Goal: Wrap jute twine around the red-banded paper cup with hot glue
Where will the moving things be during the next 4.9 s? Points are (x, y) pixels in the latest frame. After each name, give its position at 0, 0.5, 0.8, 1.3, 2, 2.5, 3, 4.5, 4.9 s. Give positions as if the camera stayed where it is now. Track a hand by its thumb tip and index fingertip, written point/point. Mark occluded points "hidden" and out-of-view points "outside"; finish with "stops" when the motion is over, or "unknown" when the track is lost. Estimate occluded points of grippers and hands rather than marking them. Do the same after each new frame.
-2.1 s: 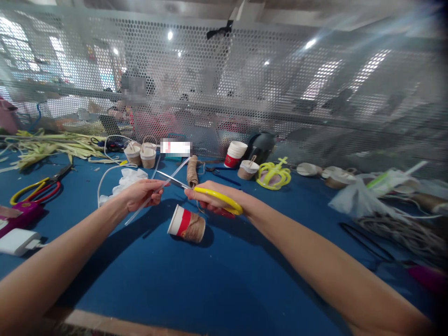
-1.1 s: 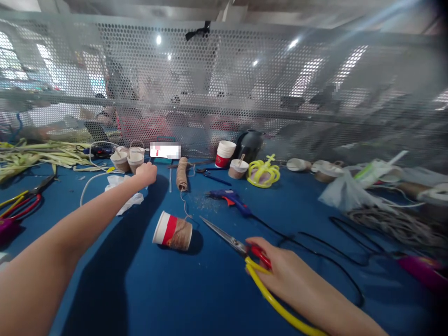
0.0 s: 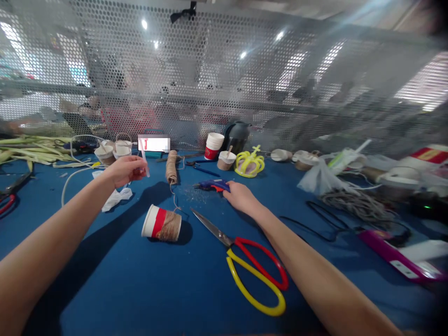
blue hot glue gun: (219, 186) (232, 173) (233, 180) (229, 184) (222, 193) (218, 194) (209, 192) (222, 180) (223, 187)
short translucent glue stick: (145, 161) (182, 204) (190, 220) (184, 220) (165, 243) (168, 238) (168, 239) (304, 158) (304, 172)
left hand: (149, 164)/(146, 166) (188, 203)/(179, 212) (195, 223)/(182, 232) (194, 221)/(179, 229) (196, 216)/(190, 229) (195, 212)/(188, 222) (194, 204)/(190, 214) (223, 197)/(223, 216) (232, 205)/(223, 208)
right hand: (224, 191)/(222, 189) (231, 176)/(221, 181) (233, 182)/(222, 192) (226, 191)/(217, 202) (218, 219)/(213, 217) (213, 220)/(215, 223) (207, 218)/(202, 217) (228, 199)/(226, 216) (226, 207)/(220, 228)

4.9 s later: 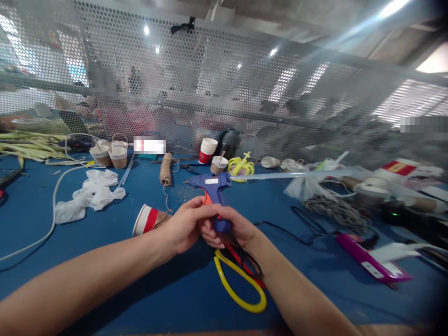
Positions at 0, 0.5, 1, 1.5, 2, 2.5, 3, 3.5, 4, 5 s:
red-banded paper cup wrapped in twine: (150, 221) (150, 221) (159, 219) (164, 216) (160, 214) (161, 216) stops
blue hot glue gun: (212, 188) (220, 176) (225, 174) (217, 187) (248, 148) (204, 218) (205, 222) (205, 223) (205, 224) (207, 217)
short translucent glue stick: (280, 175) (287, 183) (304, 189) (289, 207) (282, 210) (276, 213) (278, 224) (278, 225) (279, 226) (283, 219)
left hand: (220, 205)/(212, 208) (212, 221)/(208, 205) (156, 219)/(152, 212) (171, 221)/(171, 214) (165, 221)/(166, 214) (166, 228)/(168, 220) (167, 229)/(167, 222) (167, 229)/(166, 224) (166, 230)/(164, 224) (164, 233)/(162, 225)
right hand: (214, 206)/(209, 227) (214, 189)/(207, 194) (211, 192)/(208, 182) (202, 203)/(199, 197) (231, 156)/(235, 160) (193, 228)/(200, 237) (193, 231)/(192, 231) (194, 233)/(191, 234) (196, 235)/(192, 234) (200, 233)/(191, 233)

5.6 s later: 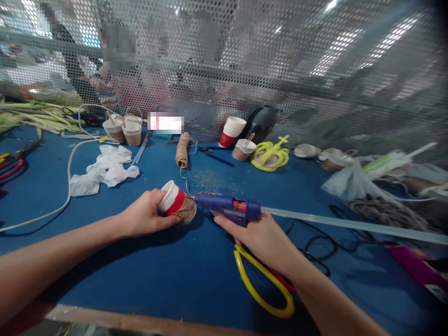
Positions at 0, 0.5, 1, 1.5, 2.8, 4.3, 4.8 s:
blue hot glue gun: (230, 207) (229, 213) (230, 214) (231, 205) (230, 206) (249, 174) (232, 183)
short translucent glue stick: (350, 224) (348, 231) (346, 228) (351, 218) (358, 221) (289, 178) (281, 186)
right hand: (218, 220)/(217, 226) (216, 222)/(214, 225) (217, 223)/(213, 222) (216, 216)/(224, 228) (217, 217)/(219, 225) (239, 177)/(242, 185) (226, 181)/(227, 192)

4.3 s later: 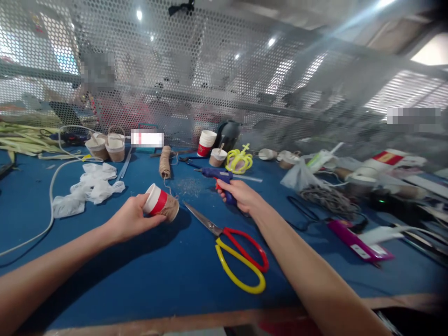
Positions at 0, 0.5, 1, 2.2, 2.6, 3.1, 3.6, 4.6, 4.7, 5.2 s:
red-banded paper cup wrapped in twine: (162, 203) (161, 203) (166, 220) (169, 230) (170, 232) (169, 230) (166, 230) (166, 233) (166, 233) (170, 244)
blue hot glue gun: (221, 178) (208, 187) (213, 190) stops
short translucent glue stick: (248, 178) (242, 185) (230, 186) stops
left hand: (165, 216)/(161, 210) (166, 216)/(165, 211) (169, 237)/(166, 230) (172, 247)/(167, 239) (171, 252)/(166, 246) (169, 250)/(164, 247) (170, 239)/(171, 231) (171, 244)/(167, 238) (169, 240)/(167, 238) (171, 253)/(173, 254)
right hand: (214, 181)/(217, 188) (204, 185)/(206, 195) (176, 201)/(171, 199) (175, 208)/(180, 213) (175, 210)/(179, 215) (175, 208)/(181, 219) (174, 212)/(179, 220) (170, 215)/(171, 221) (170, 216)/(170, 220) (168, 202)/(166, 205)

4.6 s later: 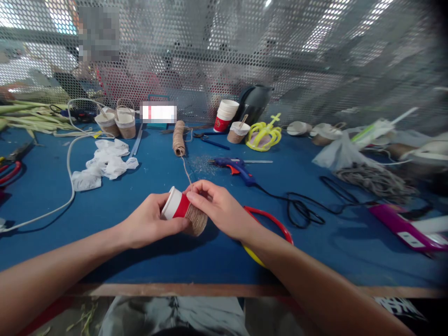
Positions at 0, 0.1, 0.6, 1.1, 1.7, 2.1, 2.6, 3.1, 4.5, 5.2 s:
red-banded paper cup wrapped in twine: (184, 210) (184, 210) (189, 221) (200, 284) (193, 233) (189, 215) (191, 226) (183, 215) (175, 197) (174, 196)
blue hot glue gun: (236, 167) (236, 167) (236, 167) (236, 167) (236, 167) (236, 167) (236, 167) hidden (227, 200) (225, 205)
short translucent glue stick: (258, 161) (258, 161) (258, 161) (258, 161) (258, 161) (258, 161) (258, 161) (258, 161) (324, 202) (321, 212)
left hand: (191, 221)/(185, 215) (188, 218)/(185, 215) (191, 230)/(192, 231) (206, 324)/(188, 330) (196, 233)/(196, 230) (192, 213)/(193, 209) (193, 221)/(192, 225) (184, 192)/(183, 214) (174, 176)/(185, 193) (176, 175)/(187, 191)
right hand: (188, 193)/(189, 198) (188, 193)/(188, 198) (185, 180)/(183, 183) (186, 214)/(176, 220) (174, 155)/(174, 158) (184, 191)/(177, 189) (163, 197)/(153, 193) (211, 155)/(211, 157) (220, 208)/(214, 215) (220, 210)/(219, 219)

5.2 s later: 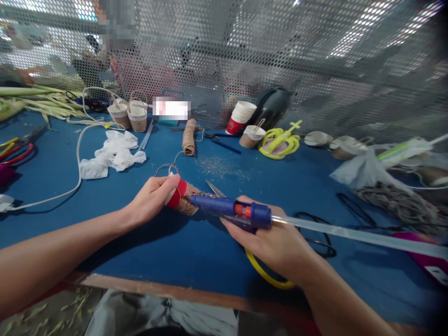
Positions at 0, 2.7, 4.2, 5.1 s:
blue hot glue gun: (234, 211) (251, 203) (239, 213) (234, 216)
short translucent glue stick: (354, 234) (376, 208) (364, 236) (360, 241)
left hand: (185, 174)/(194, 191) (180, 188)/(180, 208) (181, 180)/(189, 198) (183, 178)/(194, 195)
right hand: (228, 215)/(226, 225) (236, 215)/(250, 240) (238, 217)/(224, 224) (230, 221)/(228, 232)

